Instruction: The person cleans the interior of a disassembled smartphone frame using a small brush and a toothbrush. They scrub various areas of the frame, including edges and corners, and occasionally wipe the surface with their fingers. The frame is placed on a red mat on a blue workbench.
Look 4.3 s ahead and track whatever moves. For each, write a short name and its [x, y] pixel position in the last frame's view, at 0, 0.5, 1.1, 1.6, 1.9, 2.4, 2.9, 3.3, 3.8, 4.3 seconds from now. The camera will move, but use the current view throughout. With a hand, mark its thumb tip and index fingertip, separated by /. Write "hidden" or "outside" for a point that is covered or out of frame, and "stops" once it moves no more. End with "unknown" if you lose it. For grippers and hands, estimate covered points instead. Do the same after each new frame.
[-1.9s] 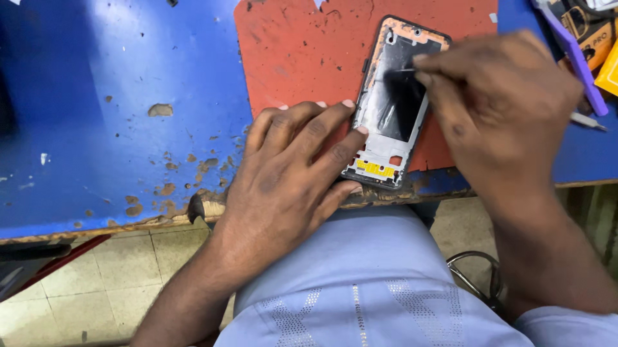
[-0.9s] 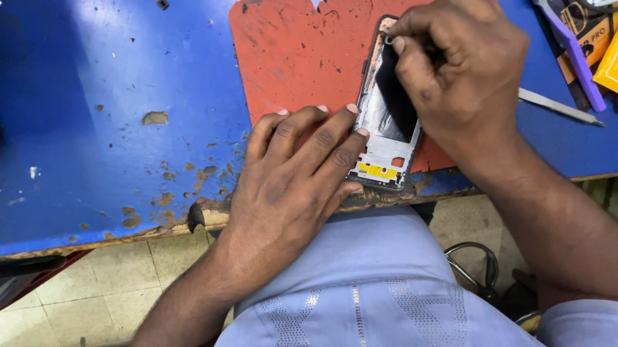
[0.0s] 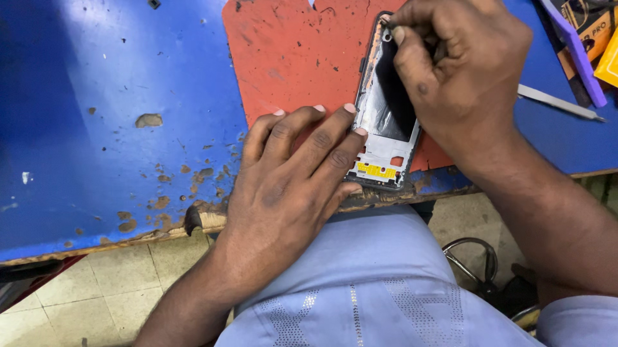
small flat metal blade: [386, 23] [383, 46] [388, 32] [382, 39] [377, 66] [380, 56] [379, 58] [373, 87] [371, 86] [363, 97]
left hand: [354, 192]/[356, 133] [354, 194]/[358, 134] [355, 192]/[360, 133] [354, 191]/[359, 132] [353, 191]/[357, 132] [353, 192]/[357, 133] [356, 191]/[359, 131] [353, 193]/[358, 132] [352, 192]/[356, 135] [357, 198]/[344, 104]
right hand: [414, 30]/[410, 34] [413, 46]/[405, 42] [409, 38]/[410, 35] [405, 47]/[406, 43] [400, 70]/[400, 64] [404, 66]/[404, 61] [401, 63]/[402, 60] [392, 94]/[392, 88] [391, 95]/[391, 90] [383, 101]/[387, 99]

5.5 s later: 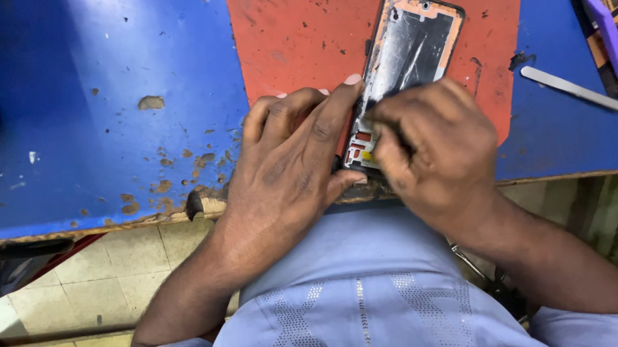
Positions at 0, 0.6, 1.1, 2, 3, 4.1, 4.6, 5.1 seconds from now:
disassembled smartphone frame: [403, 85] [403, 84] [402, 87] [382, 89] [324, 116] [321, 113] [332, 113] [330, 111]
small flat metal blade: [365, 120] [354, 162] [350, 167] [441, 120] stops
purple toothbrush: [606, 24] [606, 24] [606, 24] [606, 24] [395, 62] [492, 10] [451, 79] [472, 98]
left hand: [364, 184]/[351, 78] [364, 184]/[351, 80] [360, 184]/[349, 83] [413, 180]/[387, 90] [311, 174]/[314, 152] stops
right hand: [383, 128]/[385, 119] [370, 167]/[373, 156] [364, 171]/[362, 155] [507, 77]/[508, 76] [402, 84]/[385, 70] [465, 60]/[452, 52] [477, 75]/[459, 76] [479, 101]/[486, 114]

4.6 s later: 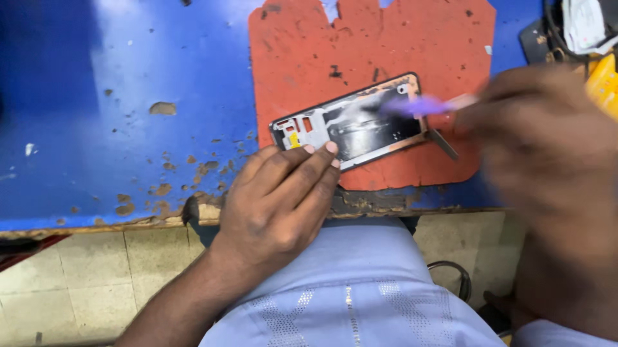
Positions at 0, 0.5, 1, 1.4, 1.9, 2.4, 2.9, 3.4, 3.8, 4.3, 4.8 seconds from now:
disassembled smartphone frame: [350, 124] [348, 122] [345, 125] [351, 132] [347, 135] [352, 127] [352, 127] [352, 127] [352, 127] [352, 127] [351, 141]
small flat metal blade: [443, 145] [443, 145] [443, 145] [443, 145] [443, 145] [438, 136] [430, 163] [525, 136] [489, 145] [474, 145] [477, 137]
purple toothbrush: [459, 102] [468, 123] [475, 155] [388, 172] [533, 109] [497, 103] stops
left hand: [326, 179]/[330, 162] [323, 181]/[328, 160] [323, 179]/[329, 148] [297, 201]/[320, 131] [291, 195]/[315, 146] [247, 166]/[245, 150] [376, 186]/[393, 151] [466, 150]/[472, 117] [406, 164]/[408, 135] [326, 138]/[328, 134] [315, 197]/[287, 109]
right hand: [473, 103]/[460, 103] [469, 128]/[475, 139] [485, 148]/[472, 145] [380, 194]/[359, 181] [537, 128]/[535, 120] [446, 143]/[458, 139] [439, 162]/[457, 159] [526, 154]/[547, 156] [493, 149]/[513, 138] [474, 156]/[474, 142] [484, 147]/[489, 128]

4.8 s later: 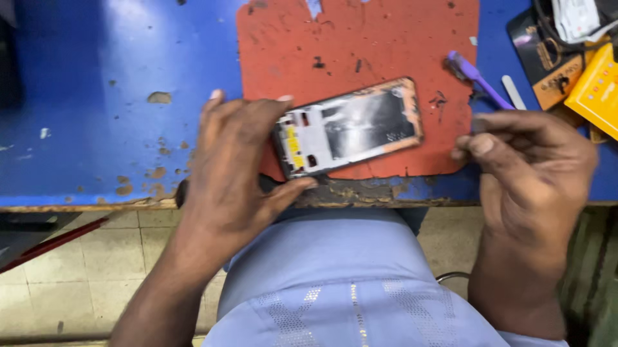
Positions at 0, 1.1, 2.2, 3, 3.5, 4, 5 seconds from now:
disassembled smartphone frame: [348, 128] [377, 117] [375, 116] [377, 114] [377, 115] [378, 115] [374, 116]
small flat metal blade: [478, 126] [307, 97] [305, 111] [306, 107] [304, 126] [305, 127] [366, 103]
left hand: [313, 187]/[284, 95] [334, 172]/[299, 70] [332, 176]/[297, 69] [332, 173]/[299, 67] [330, 177]/[301, 70] [329, 170]/[305, 68] [327, 167]/[312, 67]
right hand: [485, 138]/[491, 118] [341, 111]/[339, 100] [344, 117]/[342, 109] [341, 116]/[337, 106] [339, 134]/[336, 125] [337, 135]/[338, 127] [406, 101]/[406, 93]

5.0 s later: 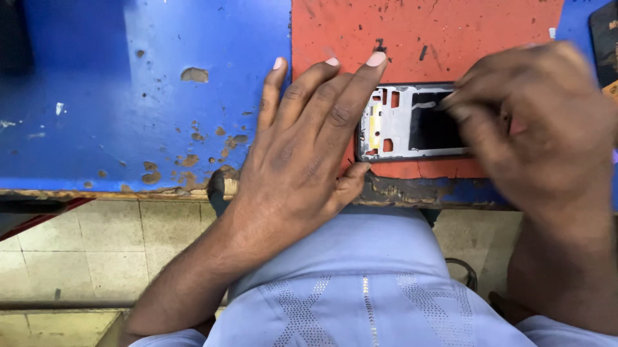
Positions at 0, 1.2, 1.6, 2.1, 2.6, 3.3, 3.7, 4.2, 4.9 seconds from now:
disassembled smartphone frame: [435, 120] [382, 100] [393, 101] stops
small flat metal blade: [440, 108] [428, 64] [371, 16] [362, 20] [360, 38] [358, 64] [356, 80] [357, 112] [360, 120]
left hand: [363, 168]/[374, 60] [388, 181]/[364, 107] [384, 200]/[373, 115] [383, 198]/[366, 115] [385, 199]/[366, 116] [382, 199]/[360, 122] [384, 197]/[349, 126] [384, 200]/[344, 118] [366, 196]/[351, 87]
right hand: [458, 104]/[464, 96] [448, 80]/[456, 77] [393, 23]/[390, 22] [384, 26]/[385, 27] [384, 43]/[384, 38] [372, 66]/[377, 59] [365, 83]/[371, 72] [371, 120]/[374, 105] [371, 125]/[372, 110]

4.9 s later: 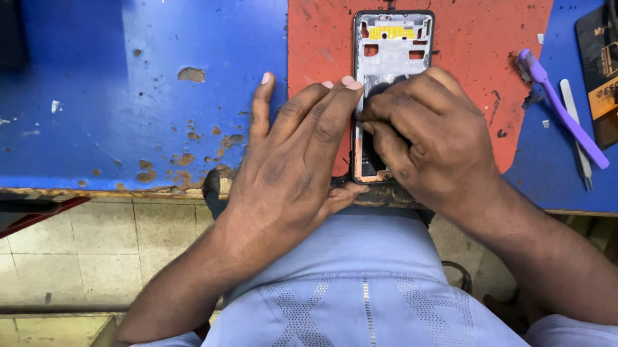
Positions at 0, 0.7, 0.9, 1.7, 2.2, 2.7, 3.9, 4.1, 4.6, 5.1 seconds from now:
small flat metal blade: [358, 120] [352, 179] [352, 181] [391, 49] [371, 27] [368, 67] [372, 32] [369, 52] [367, 61] [365, 87]
left hand: [364, 194]/[350, 86] [356, 201]/[352, 102] [357, 201]/[353, 103] [369, 207]/[363, 108] [367, 200]/[359, 106] [365, 200]/[358, 105] [366, 199]/[360, 105] [365, 200]/[361, 103] [365, 199]/[360, 103] [367, 194]/[353, 100]
right hand: [369, 124]/[370, 109] [370, 184]/[365, 173] [367, 189]/[362, 172] [416, 59]/[412, 52] [396, 32]/[388, 34] [396, 69]/[391, 65] [400, 35]/[392, 37] [392, 53]/[390, 50] [392, 63]/[388, 62] [386, 89]/[385, 84]

